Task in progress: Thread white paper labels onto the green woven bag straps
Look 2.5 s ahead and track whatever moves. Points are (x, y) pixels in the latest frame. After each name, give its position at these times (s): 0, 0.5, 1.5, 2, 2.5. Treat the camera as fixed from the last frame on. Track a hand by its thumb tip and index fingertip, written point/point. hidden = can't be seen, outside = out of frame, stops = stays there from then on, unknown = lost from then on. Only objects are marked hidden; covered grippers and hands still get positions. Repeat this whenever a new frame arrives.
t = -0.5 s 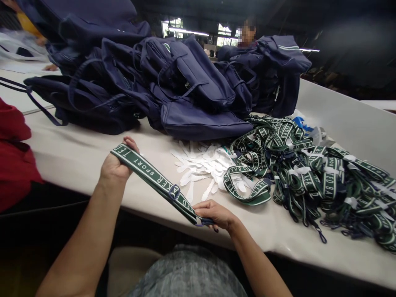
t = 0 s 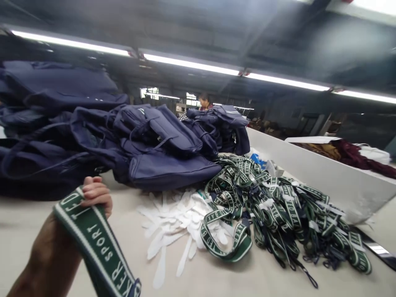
green woven bag strap: (102, 252) (114, 234) (132, 281) (143, 259) (153, 260)
left hand: (92, 177)/(80, 186) (87, 185)/(86, 181) (132, 234)/(134, 222) unknown

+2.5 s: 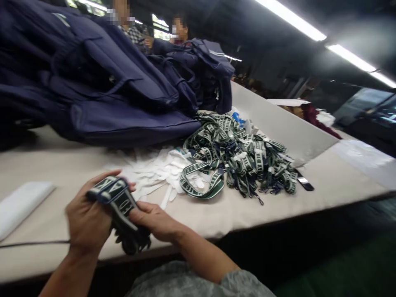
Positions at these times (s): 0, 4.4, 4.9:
right hand: (134, 212)/(124, 217) (260, 146)/(260, 148) (249, 151)/(250, 153)

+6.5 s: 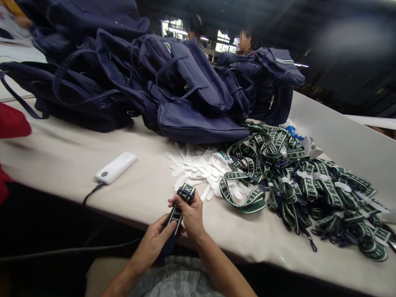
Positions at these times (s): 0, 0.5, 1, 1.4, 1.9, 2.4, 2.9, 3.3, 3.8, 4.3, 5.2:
green woven bag strap: (176, 218) (164, 220) (140, 217) (136, 220) (137, 220) (138, 216) (169, 207) (162, 205) (165, 212) (175, 219) (177, 210)
white paper label: hidden hidden hidden hidden hidden (204, 173) (159, 202) (163, 205) (163, 213) (170, 217) (172, 204)
left hand: (179, 220)/(181, 219) (167, 218)/(172, 220) (140, 223)/(145, 220) (136, 223)/(142, 219) (138, 222)/(144, 216) (140, 215)/(145, 211) (171, 208)/(168, 205) (163, 208)/(167, 212) (164, 214)/(165, 216) (178, 223)/(183, 221) (169, 203)/(170, 202)
right hand: (175, 197)/(180, 194) (168, 191)/(172, 188) (180, 156)/(180, 154) (183, 164)/(186, 164) (190, 173)/(188, 173) (203, 164)/(205, 168) (171, 199)/(175, 206) (170, 201)/(166, 209) unknown

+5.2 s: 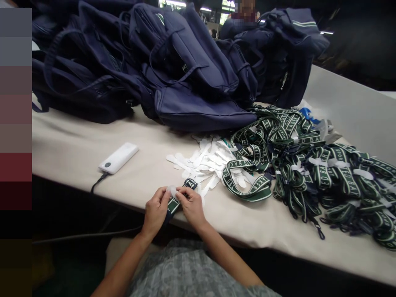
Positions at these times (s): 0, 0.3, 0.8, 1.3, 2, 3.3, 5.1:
green woven bag strap: (178, 198) (177, 199) (177, 200) (174, 203) (178, 204) (183, 198) (351, 195)
white paper label: (173, 192) (172, 193) (173, 194) (173, 194) (176, 200) (182, 194) (361, 185)
left hand: (170, 191)/(172, 191) (169, 192)/(170, 195) (171, 195)/(174, 196) (170, 197)/(170, 201) (176, 196)/(174, 200) (176, 190)/(173, 196) unknown
right hand: (178, 193)/(177, 197) (177, 193)/(175, 196) (175, 192)/(176, 198) (176, 194)/(175, 198) (178, 200)/(179, 207) (189, 189)/(184, 193) (350, 177)/(333, 176)

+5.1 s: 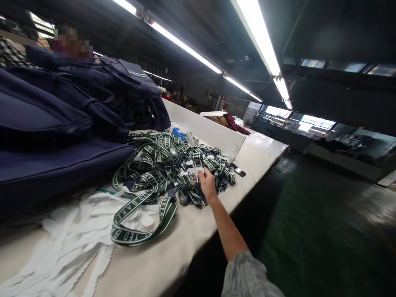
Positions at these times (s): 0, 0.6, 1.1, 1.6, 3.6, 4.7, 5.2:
green woven bag strap: (201, 180) (201, 168) (199, 170) stops
white paper label: (200, 172) (196, 161) (194, 164) (200, 167) stops
right hand: (199, 168)/(197, 170) (198, 159)/(201, 159) (194, 156)/(193, 154) (129, 253)/(133, 241) unknown

